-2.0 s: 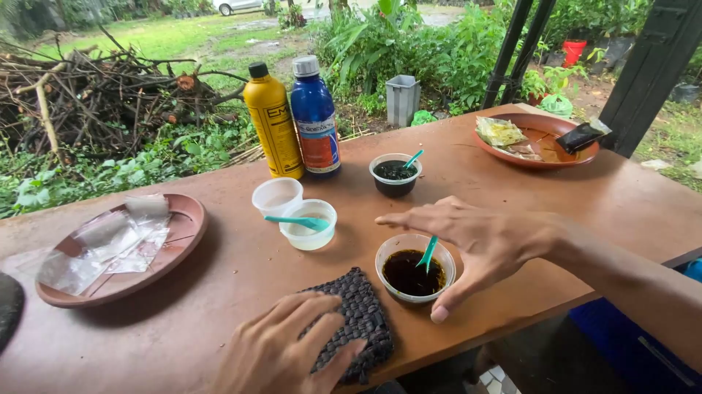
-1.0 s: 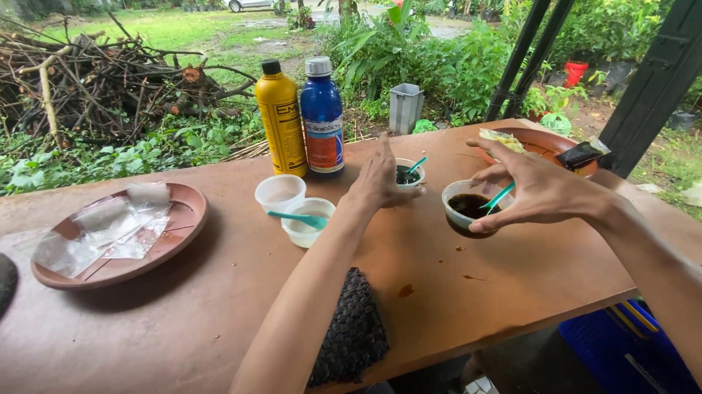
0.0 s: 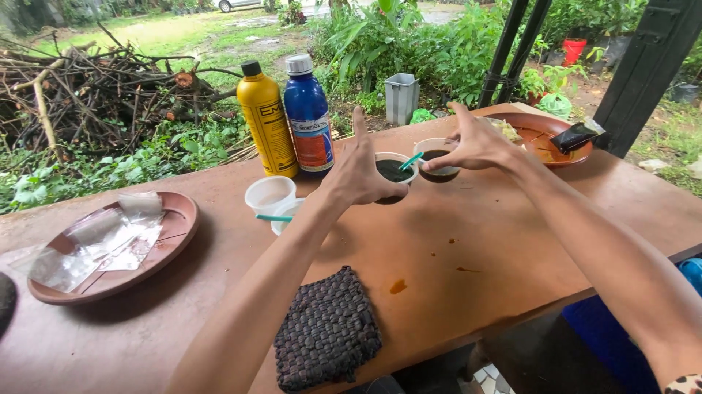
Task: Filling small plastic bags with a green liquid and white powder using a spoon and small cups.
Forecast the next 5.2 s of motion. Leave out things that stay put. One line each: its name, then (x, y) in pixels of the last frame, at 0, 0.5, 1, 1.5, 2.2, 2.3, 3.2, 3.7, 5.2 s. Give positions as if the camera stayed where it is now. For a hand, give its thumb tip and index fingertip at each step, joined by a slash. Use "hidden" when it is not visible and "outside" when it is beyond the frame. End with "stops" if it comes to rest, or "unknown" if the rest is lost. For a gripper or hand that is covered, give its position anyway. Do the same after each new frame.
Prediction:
plastic cup of brown liquid: (437, 161) (398, 162) (388, 168) (388, 168) (382, 170) stops
plastic cup of green liquid: (392, 177) (386, 224) (401, 268) (404, 272) (403, 280) stops
teal plastic spoon: (410, 162) (410, 212) (426, 258) (432, 263) (433, 275) stops
left hand: (407, 187)/(356, 107) (402, 254)/(345, 146) (416, 305)/(365, 181) (415, 311)/(370, 188) (409, 321)/(373, 195) (410, 326)/(377, 196) (331, 341)/(298, 338) (110, 216)/(107, 213) (103, 187)/(106, 180)
right hand: (425, 168)/(448, 107) (386, 166)/(413, 107) (375, 172)/(403, 111) (374, 174)/(405, 112) (375, 163)/(422, 92) (372, 150)/(427, 85) (443, 101)/(467, 83) (445, 110)/(468, 84) (436, 119)/(455, 98)

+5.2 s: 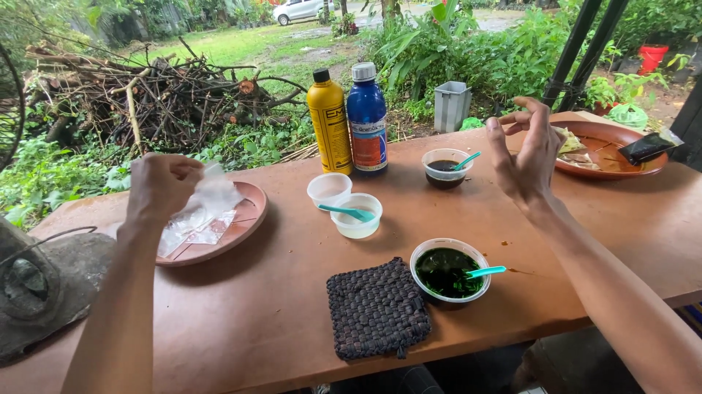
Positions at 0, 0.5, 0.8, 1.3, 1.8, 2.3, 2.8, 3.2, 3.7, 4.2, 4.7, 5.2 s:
small clear plastic bag: (211, 186) (322, 191) (381, 187) (377, 194) (377, 200) (373, 199) (372, 200) (372, 207) (377, 206) (383, 219) (393, 202) (392, 198)
left hand: (197, 174)/(199, 168) (310, 196)/(308, 165) (364, 186)/(357, 164) (382, 206)/(375, 191) (375, 205)/(379, 196) (376, 208)/(372, 189) (383, 215)/(358, 165) (382, 223)/(364, 168) (374, 224)/(367, 173) (385, 234)/(389, 187) (375, 219)/(344, 157) (375, 217)/(339, 166)
right hand: (492, 122)/(512, 103) (489, 108)/(510, 87) (404, 163)/(400, 143) (378, 204)/(377, 191) (382, 195)/(371, 187) (386, 205)/(374, 201) (387, 221)/(378, 199) (395, 215)/(385, 212) (399, 213)/(405, 215) (393, 215)/(394, 219) (415, 195)/(407, 191) (414, 187)/(408, 186)

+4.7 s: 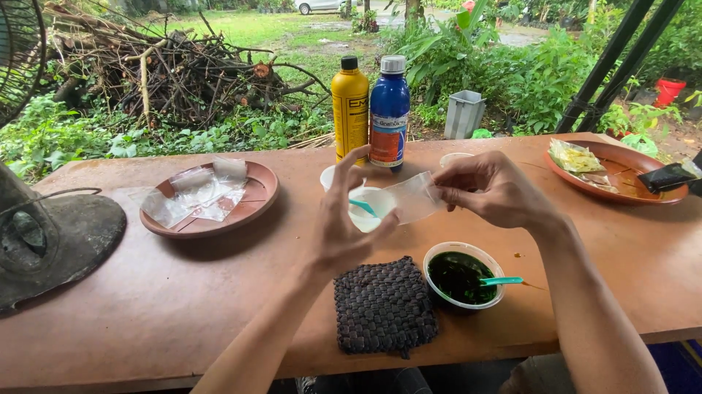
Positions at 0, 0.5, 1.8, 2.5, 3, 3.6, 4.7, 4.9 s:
left hand: (393, 214)/(369, 146) (390, 212)/(358, 156) (379, 201)/(353, 152) (373, 192)/(346, 145) (371, 193)/(340, 146) (372, 194)/(347, 144) (424, 226)/(404, 169) (418, 225)/(406, 180)
right hand: (435, 195)/(426, 190) (433, 187)/(428, 185) (435, 188)/(429, 184) (434, 187)/(427, 183) (440, 180)/(430, 178) (435, 187)/(430, 182) (415, 214)/(414, 202) (412, 215)/(410, 204)

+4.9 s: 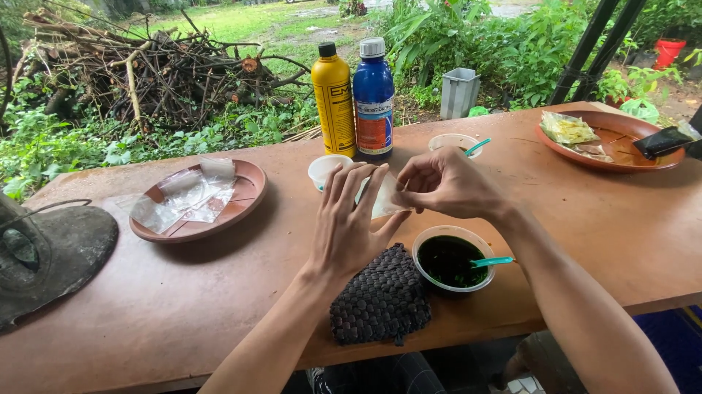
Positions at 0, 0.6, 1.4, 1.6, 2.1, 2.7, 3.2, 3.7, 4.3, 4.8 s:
small clear plastic bag: (386, 195) (382, 194) (363, 176) (346, 167) (359, 166) (362, 165) (362, 168) (364, 169) (367, 166) (360, 167)
left hand: (404, 211)/(386, 167) (400, 207)/(386, 171) (376, 187)/(357, 156) (361, 174)/(341, 151) (340, 155)/(343, 165) (343, 153)/(345, 171) (339, 154)/(339, 183) (344, 151)/(341, 181) (342, 155)/(341, 181) (345, 158)/(343, 166)
right hand: (396, 202)/(395, 191) (393, 206)/(392, 191) (401, 169)/(391, 163) (401, 188)/(390, 163) (391, 192)/(391, 179) (398, 185)/(402, 169) (397, 190)/(401, 172) (400, 188)/(400, 184) (406, 182)/(404, 182) (397, 179)/(397, 173)

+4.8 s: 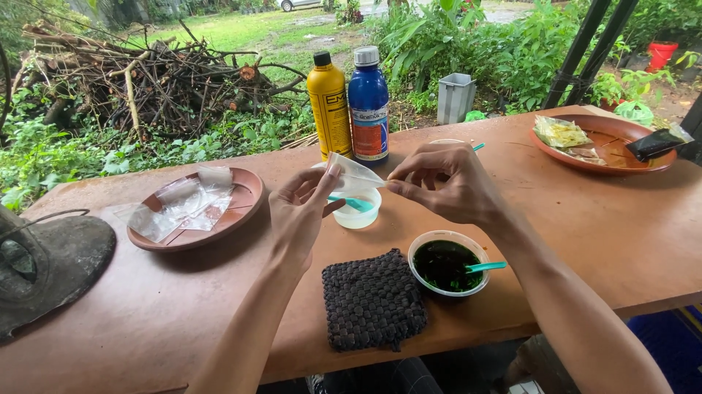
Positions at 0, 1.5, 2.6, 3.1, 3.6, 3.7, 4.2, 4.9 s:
small clear plastic bag: (354, 175) (346, 184) (372, 205) (376, 210) (381, 209) (382, 214) (369, 209) (353, 206)
left hand: (340, 166)/(338, 174) (364, 193)/(327, 160) (390, 208)/(371, 172) (397, 220)/(380, 173) (397, 222)/(385, 175) (400, 223)/(386, 177) (388, 212)/(365, 163) (331, 206)/(311, 147)
right hand: (392, 187)/(392, 180) (405, 183)/(401, 172) (392, 197)/(390, 184) (393, 193)/(388, 190) (396, 195)/(391, 193) (396, 195)/(392, 192) (384, 220)/(377, 199) (365, 208)/(369, 206)

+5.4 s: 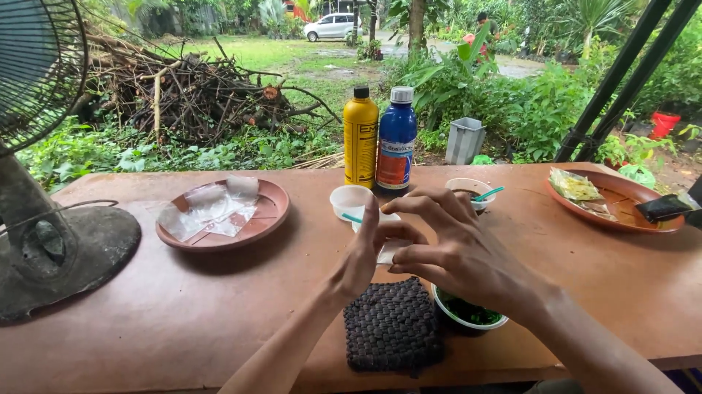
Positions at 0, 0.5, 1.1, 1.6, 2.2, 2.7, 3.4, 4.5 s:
teal plastic spoon: (505, 304) (505, 304) (505, 304) (505, 304) (505, 304) (505, 304) (471, 277) (475, 260)
small clear plastic bag: (389, 247) (390, 274) (392, 281) (398, 274) (401, 274) (400, 256) (403, 265) (401, 267)
left hand: (370, 201)/(424, 248) (381, 200)/(414, 259) (386, 203)/(421, 254) (382, 200)/(426, 242) (391, 203)/(416, 257) (399, 218)/(421, 255) (406, 216)/(424, 260) (387, 213)/(426, 250)
right hand: (394, 272)/(393, 263) (398, 270)/(395, 266) (394, 275)/(394, 277) (407, 264)/(404, 264) (401, 262)/(414, 268) (499, 258)/(494, 245) (469, 260)/(470, 256) (494, 218)/(482, 233)

